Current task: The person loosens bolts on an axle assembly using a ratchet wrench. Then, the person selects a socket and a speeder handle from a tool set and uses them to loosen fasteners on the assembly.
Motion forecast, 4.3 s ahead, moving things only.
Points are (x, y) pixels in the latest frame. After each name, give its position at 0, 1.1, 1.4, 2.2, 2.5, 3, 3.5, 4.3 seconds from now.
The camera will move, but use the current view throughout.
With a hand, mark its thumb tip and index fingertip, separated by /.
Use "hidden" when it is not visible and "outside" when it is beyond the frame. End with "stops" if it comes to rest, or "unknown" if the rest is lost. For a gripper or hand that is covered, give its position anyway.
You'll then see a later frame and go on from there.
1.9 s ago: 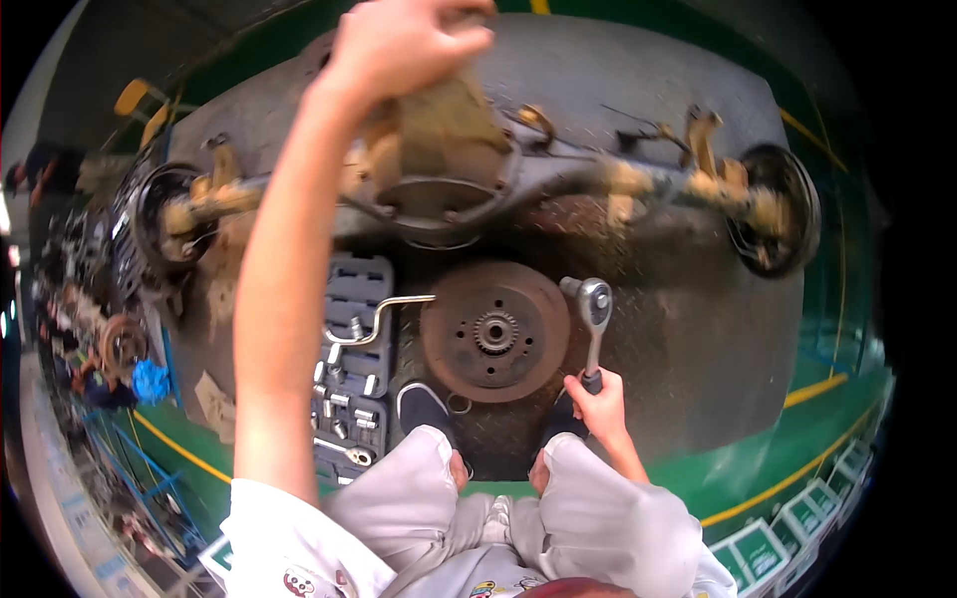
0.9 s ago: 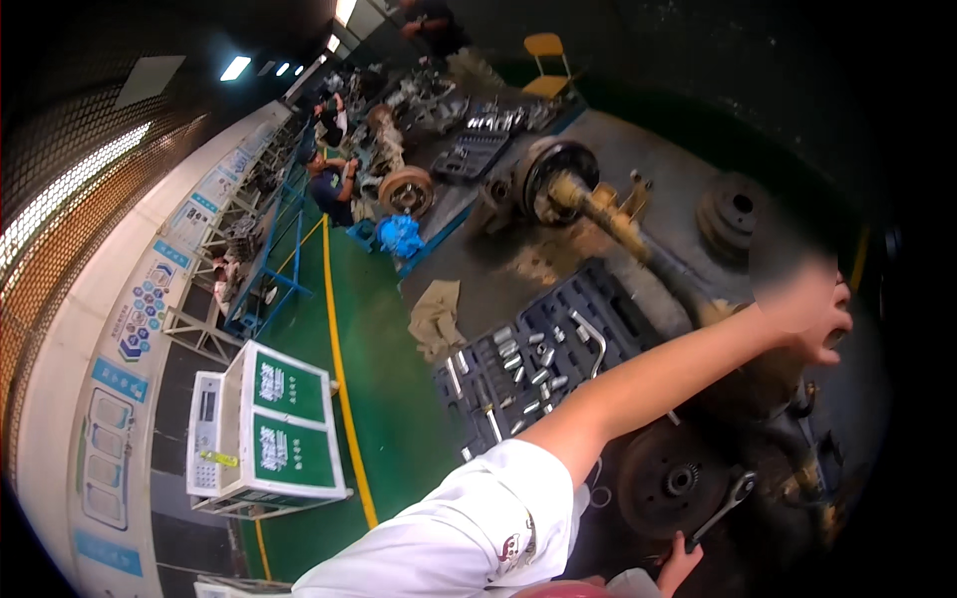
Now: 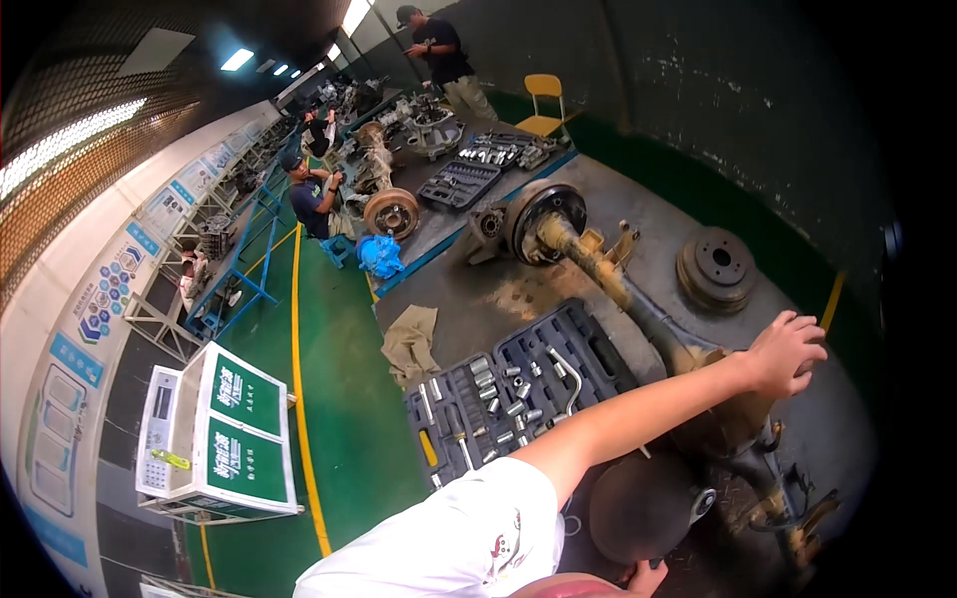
ratchet wrench with dark grip: (680, 531) (663, 501) (646, 531) (608, 522) (608, 518) (608, 508) (609, 513) (613, 536)
left hand: (805, 379)/(818, 358) (804, 406)/(823, 380) (775, 524)/(790, 522) outside outside outside outside (627, 514)/(635, 520)
right hand: (641, 549)/(638, 560) (652, 553)/(666, 551) (627, 561)/(638, 564) (596, 562)/(603, 563) (595, 558)/(603, 557) (595, 553)/(605, 550) (593, 556)/(601, 553) (625, 569)/(633, 564)

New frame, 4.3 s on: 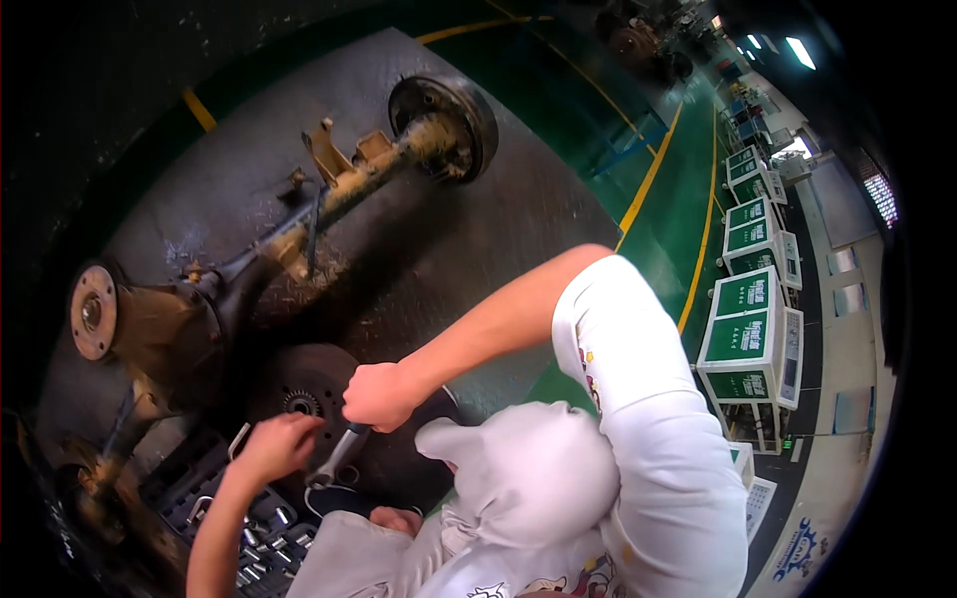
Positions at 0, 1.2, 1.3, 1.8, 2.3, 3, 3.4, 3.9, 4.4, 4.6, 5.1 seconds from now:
ratchet wrench with dark grip: (338, 453) (366, 445) (369, 442) (361, 400) (347, 410) (315, 424) (312, 432) (327, 433) (341, 395) (364, 398) (364, 454)
chrome socket: hidden hidden hidden hidden hidden (299, 419) (299, 434) (311, 435) (273, 460) (259, 469) (227, 489)
left hand: (311, 443)/(318, 427) (335, 460)/(343, 457) (337, 458)/(344, 454) (325, 412)/(328, 395) (306, 425)/(306, 411) (308, 436)/(295, 415) (310, 435)/(296, 422) (309, 440)/(320, 430) (300, 456)/(294, 446) (264, 479)/(254, 473) (226, 489)/(221, 472)
right hand: (376, 422)/(371, 410) (402, 420)/(393, 408) (406, 421)/(397, 407) (406, 407)/(409, 392) (389, 417)/(396, 403) (330, 436)/(336, 435) (307, 427)/(325, 437) (310, 427)/(343, 441) (317, 395)/(349, 415) (338, 416)/(351, 406) (391, 452)/(341, 463)

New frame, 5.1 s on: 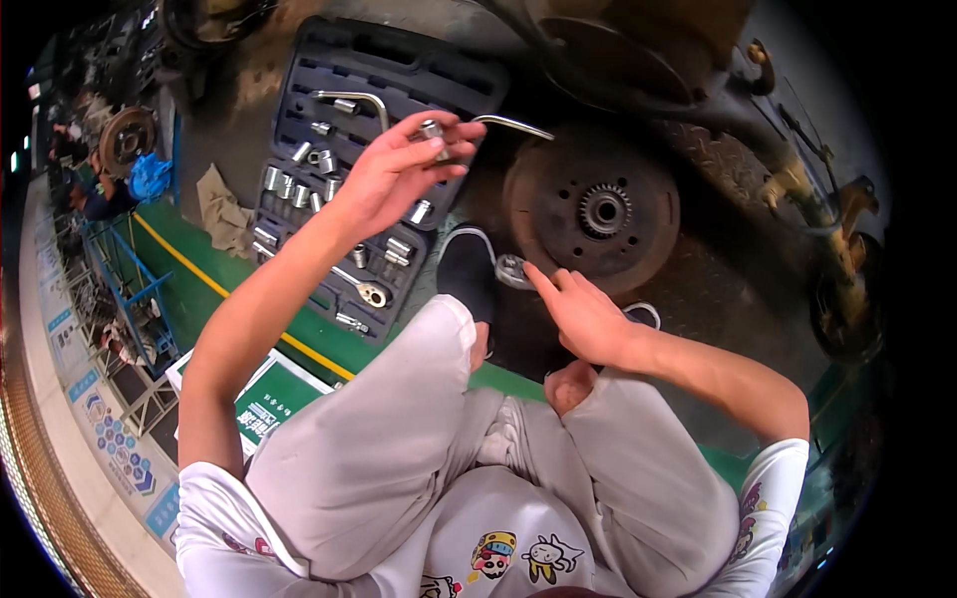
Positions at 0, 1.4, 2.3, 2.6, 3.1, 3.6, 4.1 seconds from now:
ratchet wrench with dark grip: (561, 295) (591, 309) stops
chrome speeder handle: (389, 129) (426, 136) (606, 232) (631, 270) (637, 286) (681, 277) (815, 200)
chrome socket: (434, 138) (348, 160) (465, 183) (486, 216) (521, 191) (576, 151) (664, 91)
left hand: (436, 138)/(452, 117) (332, 146)/(345, 153) (479, 142)/(464, 168) (509, 173)/(491, 203) (521, 190)/(500, 220) (550, 192)/(535, 208) (650, 191)/(661, 193)
right hand: (571, 322)/(534, 264) (496, 137)/(500, 129) (687, 251)/(676, 246) (717, 265)/(694, 280) (727, 263)/(706, 289) (743, 308)/(742, 304) (849, 369)/(884, 304)

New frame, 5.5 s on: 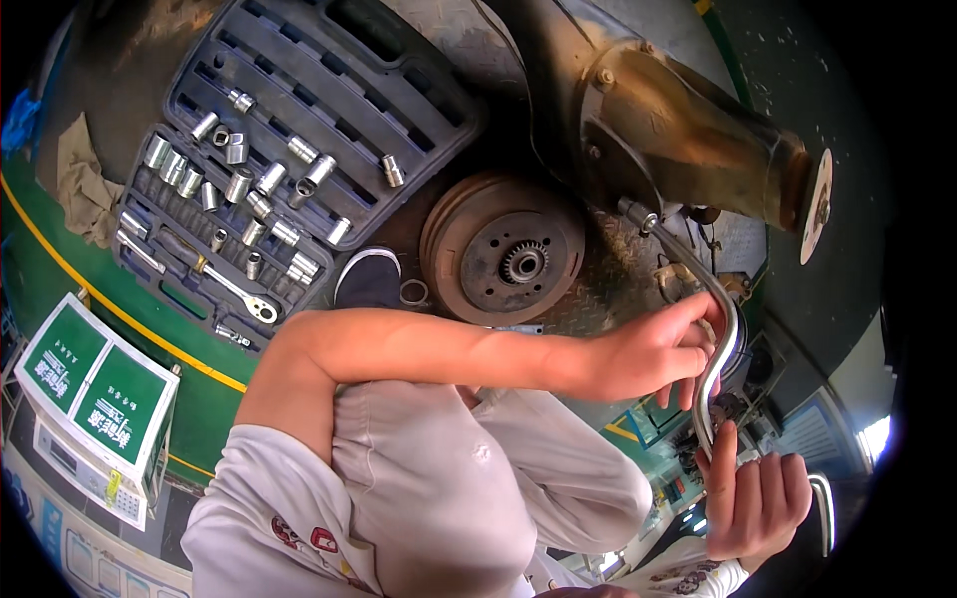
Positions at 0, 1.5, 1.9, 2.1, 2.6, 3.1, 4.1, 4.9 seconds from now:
chrome speeder handle: (724, 347) (742, 423) (765, 423) (781, 481) (756, 484) (791, 432) (755, 451) (734, 450)
chrome socket: (634, 212) (684, 290) hidden hidden hidden hidden hidden (768, 331)
left hand: (703, 364)/(721, 342) (723, 451)/(705, 426) (763, 389)/(727, 395) (793, 365)/(742, 396) (744, 415)/(727, 420) (728, 409)/(745, 393) (695, 439)/(683, 409) (663, 468)/(650, 422)

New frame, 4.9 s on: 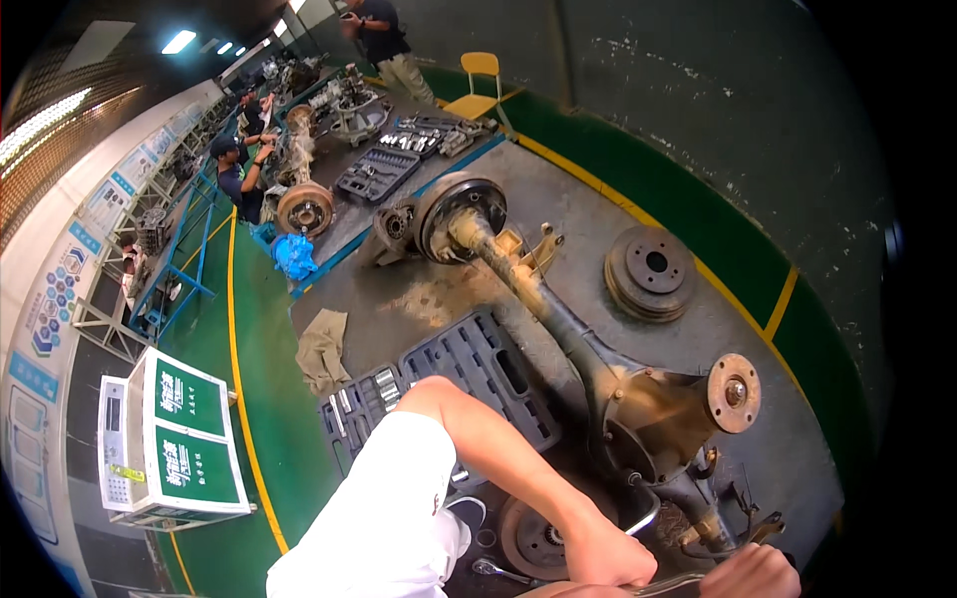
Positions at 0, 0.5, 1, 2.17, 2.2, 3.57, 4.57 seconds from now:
chrome speeder handle: (643, 576) (672, 556) (635, 592) outside outside (617, 586) (600, 569)
chrome socket: (632, 478) (643, 468) (624, 500) (615, 522) (618, 527) hidden (646, 504)
left hand: outside/(596, 589) outside/(611, 594) outside/(604, 582) (578, 461)/(575, 455) (580, 463)/(576, 458) outside (694, 502)/(705, 503)

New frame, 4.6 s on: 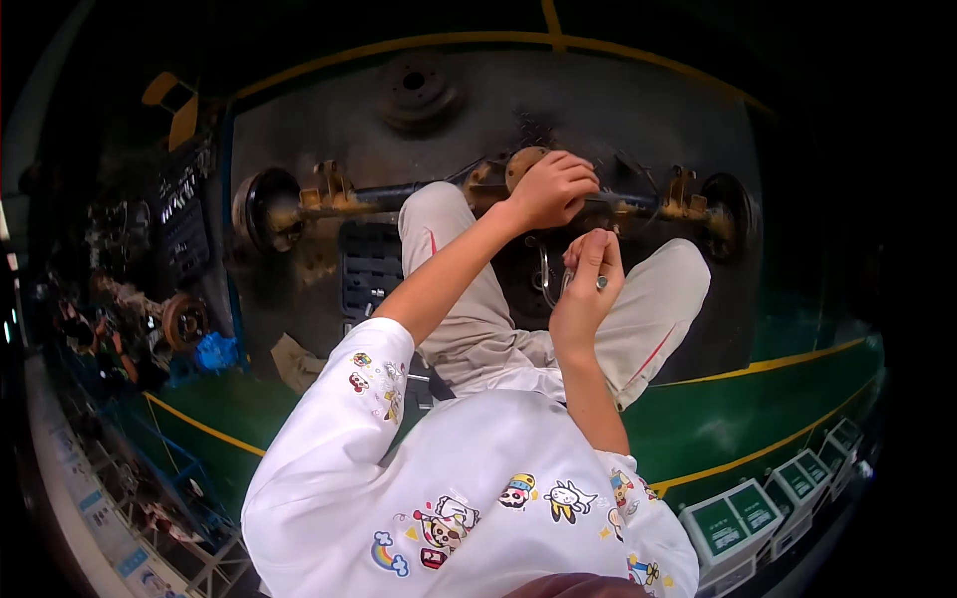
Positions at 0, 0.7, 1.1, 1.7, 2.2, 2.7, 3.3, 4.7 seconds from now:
chrome speeder handle: (550, 292) (554, 277) (551, 272) (562, 290) (603, 324) (617, 285) (604, 264) (612, 273)
chrome socket: (532, 241) (535, 238) (537, 236) (543, 238) (550, 272) (526, 243) (516, 242) hidden
left hand: (583, 200)/(591, 194) (575, 323)/(598, 320) (561, 337)/(567, 331) (574, 341)/(568, 334) (637, 308)/(611, 317) (651, 260)/(628, 278) (642, 249)/(622, 264) (623, 275)/(614, 273)
right hand: (601, 230)/(582, 263) (605, 251)/(585, 286) (581, 266)/(569, 305) (571, 324)/(576, 336) (538, 425)/(574, 410) (626, 367)/(605, 371) (607, 319)/(597, 330) (636, 368)/(630, 347)

